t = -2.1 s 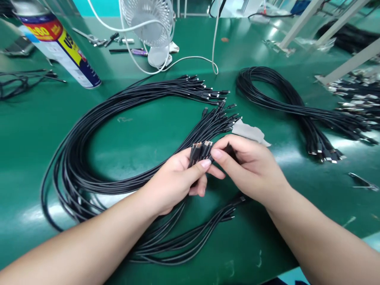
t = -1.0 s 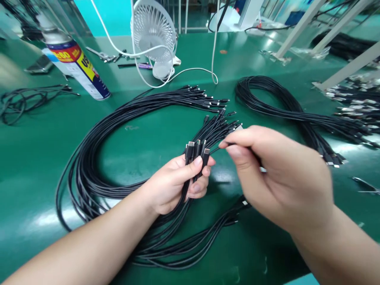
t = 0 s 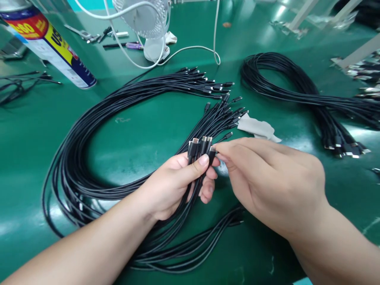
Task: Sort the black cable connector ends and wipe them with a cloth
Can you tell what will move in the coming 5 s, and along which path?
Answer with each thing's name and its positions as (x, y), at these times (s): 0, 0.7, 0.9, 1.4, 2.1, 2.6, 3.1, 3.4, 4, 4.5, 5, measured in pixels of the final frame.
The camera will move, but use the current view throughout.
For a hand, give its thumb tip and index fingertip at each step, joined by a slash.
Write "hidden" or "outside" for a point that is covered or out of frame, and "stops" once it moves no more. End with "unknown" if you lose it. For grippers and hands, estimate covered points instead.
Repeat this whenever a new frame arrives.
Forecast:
thin black tweezers: hidden hidden hidden (286, 164) (289, 164) (224, 160) (238, 161) (249, 156) (261, 164) (271, 171) (271, 173)
left hand: (216, 156)/(216, 169) (217, 157)/(216, 168) (214, 157)/(217, 168) (213, 157)/(217, 164) (211, 156)/(220, 166) (214, 155)/(218, 163) (215, 155)/(217, 164) (216, 156)/(218, 162) (230, 168)/(218, 166) (227, 170)/(216, 165) (224, 170)/(215, 164)
right hand: (228, 155)/(217, 154) (232, 155)/(221, 155) (232, 156)/(222, 155) (230, 155)/(220, 151) (234, 155)/(221, 150) (234, 163)/(217, 157) (226, 164)/(216, 154) (236, 154)/(227, 157) (232, 161)/(222, 165) (229, 165)/(218, 157) (229, 165)/(220, 164)

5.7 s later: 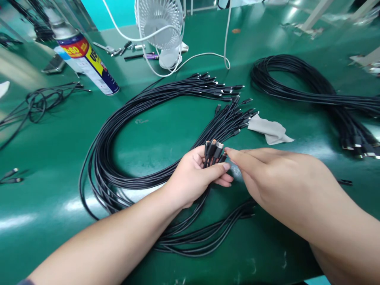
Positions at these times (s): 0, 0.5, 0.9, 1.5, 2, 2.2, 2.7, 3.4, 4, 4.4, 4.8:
thin black tweezers: (288, 169) (292, 168) (261, 161) (253, 153) (257, 152) (259, 145) (247, 151) (250, 144) (255, 143) (274, 145) hidden
left hand: (235, 165)/(226, 157) (236, 166)/(227, 159) (235, 163)/(226, 159) (240, 166)/(228, 163) (244, 169)/(228, 163) (246, 169)/(226, 166) (244, 170)/(228, 165) (229, 149)/(223, 160) (240, 163)/(239, 167) (240, 162)/(239, 166) (236, 163)/(240, 168)
right hand: (245, 160)/(232, 160) (245, 161)/(227, 154) (247, 156)/(231, 150) (236, 152)/(230, 160) (242, 151)/(234, 157) (240, 142)/(244, 154) (224, 149)/(231, 162) (229, 141)/(238, 155) (227, 145)/(232, 156) (247, 139)/(242, 142) (255, 160)/(239, 165)

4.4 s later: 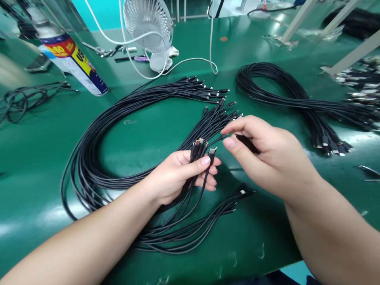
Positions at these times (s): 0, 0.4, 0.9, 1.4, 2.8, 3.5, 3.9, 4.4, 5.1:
thin black tweezers: (247, 143) hidden hidden hidden (237, 151) (241, 147) (236, 147) (238, 144) (236, 142)
left hand: (217, 159)/(219, 164) (214, 160)/(219, 165) (220, 161)/(216, 171) (220, 160)/(211, 169) (216, 156)/(220, 165) (216, 156)/(217, 166) (218, 158)/(216, 170) (216, 156)/(218, 168) (221, 163)/(221, 169)
right hand: (225, 138)/(221, 141) (232, 158)/(219, 162) (230, 158)/(216, 156) (231, 158)/(218, 160) (218, 150)/(211, 156) (225, 146)/(217, 149) (214, 148)/(219, 164) (214, 149)/(211, 152) (222, 142)/(223, 152)

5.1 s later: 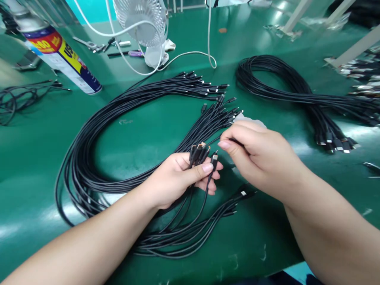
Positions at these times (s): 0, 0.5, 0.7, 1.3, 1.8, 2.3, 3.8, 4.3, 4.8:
thin black tweezers: (236, 142) hidden hidden hidden (272, 163) (255, 172) (246, 149) (244, 155) (245, 159)
left hand: (221, 165)/(221, 171) (219, 166)/(221, 172) (220, 167)/(218, 175) (220, 165)/(214, 174) (219, 165)/(215, 173) (219, 166)/(220, 170) (221, 167)/(220, 170) (222, 170)/(221, 173) (224, 171)/(217, 177)
right hand: (222, 143)/(223, 152) (238, 169)/(224, 175) (234, 166)/(220, 168) (230, 163)/(218, 161) (234, 162)/(216, 155) (234, 161)/(217, 155) (224, 152)/(219, 159) (218, 159)/(216, 169) (223, 163)/(221, 171)

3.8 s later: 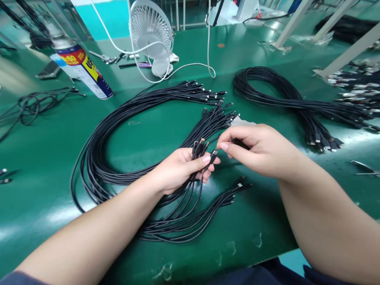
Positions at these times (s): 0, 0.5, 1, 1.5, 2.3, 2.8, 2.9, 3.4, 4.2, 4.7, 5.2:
thin black tweezers: (240, 144) (238, 149) (240, 152) (240, 142) (241, 148) (242, 146) (243, 144) (239, 145) (233, 147) (237, 138) (236, 148)
left hand: (219, 159)/(219, 164) (220, 161)/(220, 167) (221, 162)/(217, 170) (222, 161)/(220, 168) (219, 162)/(221, 168) (222, 165)/(217, 168) (222, 168)/(215, 168) (221, 162)/(222, 167) (219, 159)/(219, 165) (218, 159)/(221, 163) (217, 156)/(215, 165)
right hand: (222, 148)/(218, 154) (217, 153)/(215, 161) (221, 157)/(219, 164) (221, 145)/(224, 155) (219, 155)/(221, 163) (225, 153)/(225, 160) (224, 152)/(226, 160) (218, 150)/(216, 156) (211, 151)/(218, 163) (224, 138)/(223, 141) (217, 151)/(214, 157)

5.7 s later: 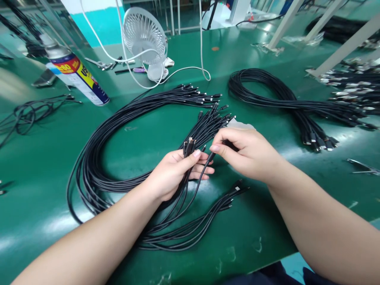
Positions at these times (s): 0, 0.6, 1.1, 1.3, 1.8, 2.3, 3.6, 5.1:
small bunch of black USB cables: (190, 149) (197, 153) (198, 155) (197, 154) (192, 149) (193, 148) (186, 148) (193, 153)
thin black tweezers: (230, 145) (226, 146) (225, 152) (222, 151) hidden hidden (233, 140) (227, 141)
left hand: (207, 151)/(207, 157) (214, 165)/(219, 166) (217, 161)/(214, 164) (214, 159)/(213, 170) (205, 150)/(206, 159) (207, 152)/(209, 163) (204, 154)/(202, 139) (204, 151)/(210, 160)
right hand: (211, 144)/(218, 153) (204, 148)/(207, 156) (207, 153)/(216, 167) (204, 152)/(214, 167) (216, 152)/(208, 156) (216, 153)/(208, 158) (224, 137)/(214, 139) (222, 143)/(214, 145)

